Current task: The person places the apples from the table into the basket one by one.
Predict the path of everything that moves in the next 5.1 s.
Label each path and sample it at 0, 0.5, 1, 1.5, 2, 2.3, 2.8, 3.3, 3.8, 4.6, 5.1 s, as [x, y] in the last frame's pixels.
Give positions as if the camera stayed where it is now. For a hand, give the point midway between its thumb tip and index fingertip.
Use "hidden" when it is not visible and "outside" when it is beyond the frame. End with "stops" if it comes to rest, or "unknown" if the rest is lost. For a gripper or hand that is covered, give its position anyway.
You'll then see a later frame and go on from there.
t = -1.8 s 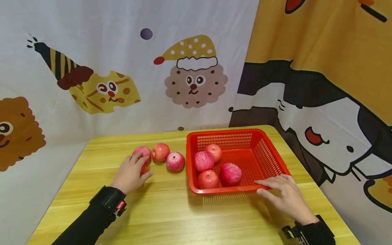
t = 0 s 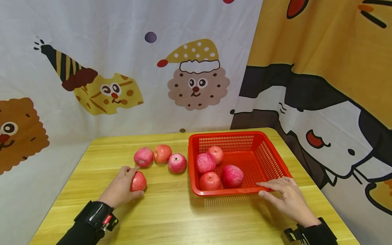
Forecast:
red apple: [138, 181] [141, 180] [158, 172] [190, 169] [217, 174] [225, 175] [229, 174] [238, 170] stops
pink striped apple: [177, 163] [177, 163] [177, 163] [177, 163] [177, 163] [177, 163] [177, 163] [177, 163] [177, 163] [179, 163] [173, 173]
dark pink apple: [232, 176] [232, 176] [232, 176] [232, 176] [232, 176] [232, 176] [237, 167] [236, 153] stops
left hand: [142, 181] [144, 178] [161, 172] [198, 168] [226, 171] [235, 179] [240, 185] [236, 197] [215, 161] [185, 162] [179, 173]

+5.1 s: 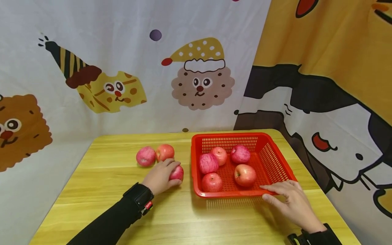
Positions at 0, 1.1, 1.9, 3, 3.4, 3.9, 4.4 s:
pink striped apple: [175, 173] [166, 178] [200, 167] [226, 179] [234, 180] stops
left hand: [181, 173] [169, 177] [203, 168] [230, 179] [231, 196] [230, 197] [202, 174]

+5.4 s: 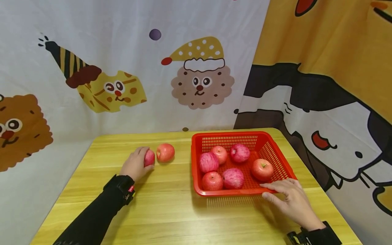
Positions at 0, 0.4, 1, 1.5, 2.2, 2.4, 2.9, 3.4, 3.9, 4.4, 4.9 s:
pink apple: [146, 157] [144, 165] [136, 174] [137, 174] [135, 174] [150, 163] [224, 158] [230, 164] [229, 171] stops
left hand: [151, 158] [148, 164] [141, 177] [143, 178] [142, 175] [157, 163] [232, 160] [236, 167] [229, 182] [216, 159] [173, 148]

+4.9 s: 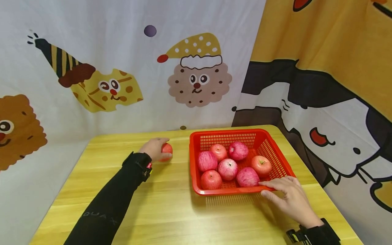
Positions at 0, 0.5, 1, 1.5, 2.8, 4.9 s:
red apple: [261, 166] [261, 166] [261, 166] [261, 166] [261, 166] [246, 168]
pink striped apple: [247, 177] [247, 177] [247, 177] [247, 177] [247, 177] [232, 182]
pink apple: [228, 169] [228, 169] [228, 169] [228, 169] [228, 169] [214, 165]
orange-red apple: [164, 150] [163, 151] [161, 152] [161, 152] [155, 155] [213, 179]
red plastic basket: [239, 161] [239, 161] [239, 161] [239, 161] [239, 161] [224, 164]
dark pink apple: [238, 151] [238, 151] [238, 151] [238, 151] [238, 151] [225, 153]
left hand: [171, 148] [169, 152] [167, 152] [166, 153] [158, 155] [204, 181]
right hand: [263, 191] [263, 190] [263, 190] [263, 190] [263, 190] [268, 161]

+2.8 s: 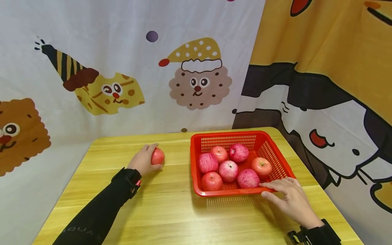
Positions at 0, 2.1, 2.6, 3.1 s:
red apple: [261, 167] [246, 170] [239, 145] hidden
pink striped apple: [248, 179] [233, 181] [228, 162] hidden
pink apple: [228, 171] [215, 167] [209, 153] hidden
orange-red apple: [156, 157] [214, 180] [206, 168] hidden
red plastic basket: [240, 163] [225, 165] [218, 148] [193, 165]
dark pink apple: [238, 153] [226, 155] [219, 138] hidden
left hand: [160, 156] [205, 182] [145, 175] [117, 174]
right hand: [263, 191] [268, 162] [251, 138] [191, 202]

